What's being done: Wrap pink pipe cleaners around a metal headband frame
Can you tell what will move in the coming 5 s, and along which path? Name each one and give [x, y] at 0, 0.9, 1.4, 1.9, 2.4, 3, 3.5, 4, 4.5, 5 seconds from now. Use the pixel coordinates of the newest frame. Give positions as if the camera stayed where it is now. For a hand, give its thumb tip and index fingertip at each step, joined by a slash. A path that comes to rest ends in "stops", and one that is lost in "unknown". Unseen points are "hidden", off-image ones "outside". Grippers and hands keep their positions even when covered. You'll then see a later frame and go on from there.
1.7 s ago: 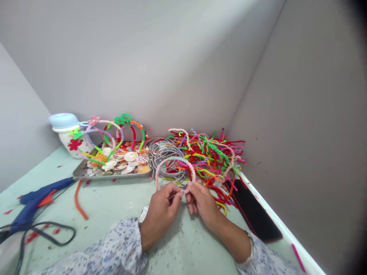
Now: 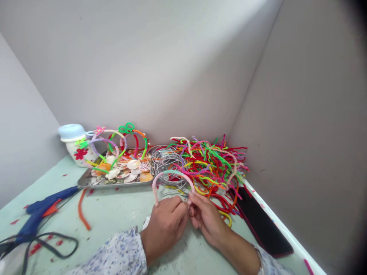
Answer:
pink and pale blue wrapped metal headband: [173, 172] [177, 171] [177, 168] [177, 168] [177, 169] [175, 170] [175, 170] [175, 172] [174, 171] [178, 162]
left hand: [185, 210]/[185, 218] [186, 204]/[189, 204] [180, 197]/[182, 211] [184, 198]/[182, 211] [188, 200]/[187, 214] [187, 203]/[189, 213] [187, 205]/[189, 212] [186, 209]/[186, 214] [185, 208]/[186, 214] [189, 205]/[189, 214]

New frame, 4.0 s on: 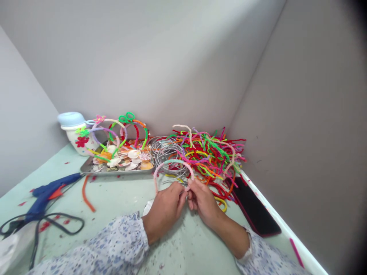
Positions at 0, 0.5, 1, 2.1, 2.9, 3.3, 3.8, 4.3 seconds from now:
pink and pale blue wrapped metal headband: [174, 160] [174, 160] [178, 151] [177, 158] [176, 157] [175, 158] [177, 155] [177, 151]
left hand: [185, 194]/[185, 199] [184, 193]/[184, 199] [188, 190]/[188, 198] [184, 185]/[185, 197] [183, 189]/[186, 193] [182, 191]/[187, 196] [184, 190]/[187, 191] [182, 190]/[187, 192]

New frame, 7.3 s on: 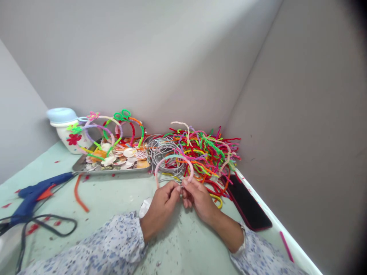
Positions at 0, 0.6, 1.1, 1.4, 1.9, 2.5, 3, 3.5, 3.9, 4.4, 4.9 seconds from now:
pink and pale blue wrapped metal headband: [174, 156] [182, 142] [192, 140] [184, 145] [179, 143] [179, 151] [183, 155] [187, 163] [187, 164] [183, 166] [182, 168]
long pale pink pipe cleaner: [229, 149] [229, 149] [229, 149] [229, 149] [229, 149] [229, 149] [230, 149] [246, 133] [213, 151] [207, 157] [208, 184]
left hand: [182, 186]/[186, 198] [186, 193]/[187, 195] [176, 181]/[179, 177] [174, 176]/[175, 180] [171, 175]/[173, 179] [166, 172]/[168, 179] [169, 174]/[171, 181] [174, 177]/[174, 185] [176, 185]/[177, 172] [187, 193]/[190, 202] [183, 187]/[182, 195]
right hand: [185, 180]/[184, 187] [194, 176]/[192, 180] [199, 171]/[198, 173] [194, 174]/[194, 177] [189, 174]/[188, 176] [212, 154]/[210, 156] [229, 153]/[232, 151] [242, 145]/[241, 141] [212, 159]/[209, 156] [207, 161]/[206, 163] [186, 183]/[183, 180]

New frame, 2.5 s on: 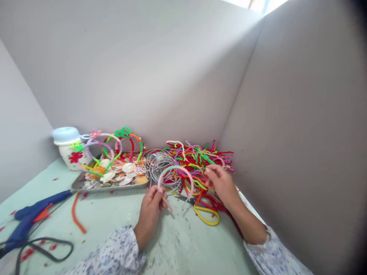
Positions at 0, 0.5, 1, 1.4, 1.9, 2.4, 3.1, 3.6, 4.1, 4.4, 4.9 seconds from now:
pink and pale blue wrapped metal headband: [176, 167] [180, 171] [184, 179] [183, 180] [180, 182] stops
long pale pink pipe cleaner: [222, 162] [224, 163] [236, 149] [207, 167] [201, 173] [204, 200] [208, 202] [210, 204] [221, 211] [221, 185] [220, 175]
left hand: [164, 188]/[166, 194] [167, 190]/[169, 197] [172, 193]/[172, 201] [174, 202]/[175, 188] [184, 210]/[187, 218] [180, 204]/[180, 211] [184, 208]/[184, 205] [185, 209]/[184, 206] [181, 203]/[178, 202] [181, 201]/[179, 204] [184, 205]/[181, 212]
right hand: [207, 169]/[205, 171] [223, 166]/[226, 164] [233, 160]/[233, 156] [207, 174]/[204, 172] [202, 177]/[201, 179] [183, 200]/[180, 196] [188, 196]/[187, 201] [189, 197]/[189, 200] [189, 196]/[191, 203] [190, 196]/[192, 204] [193, 193]/[192, 201]

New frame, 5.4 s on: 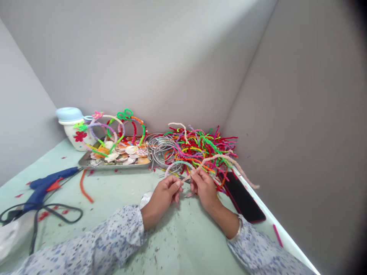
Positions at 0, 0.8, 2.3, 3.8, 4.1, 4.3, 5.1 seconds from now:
long pale pink pipe cleaner: [219, 156] [211, 166] [207, 168] [202, 164] [195, 170] [192, 175] [198, 178]
left hand: [184, 182]/[182, 190] [184, 186]/[182, 192] [189, 188]/[186, 194] [192, 196]/[188, 198] [191, 192]/[189, 196] [190, 192]/[186, 196] [193, 197]/[188, 200]
right hand: [193, 171]/[192, 179] [192, 171]/[190, 179] [193, 171]/[190, 179] [194, 170]/[189, 177] [189, 174]/[185, 182] [190, 173]/[186, 178] [207, 161]/[201, 165]

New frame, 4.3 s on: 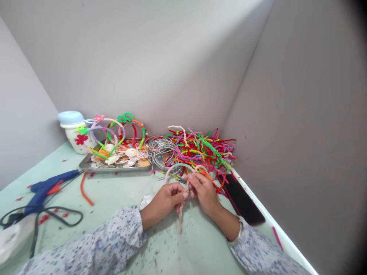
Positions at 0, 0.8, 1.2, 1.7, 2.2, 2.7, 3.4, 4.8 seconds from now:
long pale pink pipe cleaner: [192, 177] [198, 181] [195, 187] [190, 202] [184, 204] [189, 210] [182, 213] [172, 211]
left hand: [190, 194]/[186, 199] [193, 200]/[188, 203] [193, 205]/[187, 207] [192, 198]/[190, 202] [190, 199]/[187, 201] [193, 201]/[191, 204] [189, 191]/[187, 200] [187, 195]/[183, 203]
right hand: [190, 175]/[186, 180] [207, 163]/[201, 168] [206, 162]/[201, 168] [195, 170]/[190, 175] [205, 164]/[200, 170] [201, 166]/[196, 172] [200, 167]/[196, 170] [206, 162]/[203, 167]

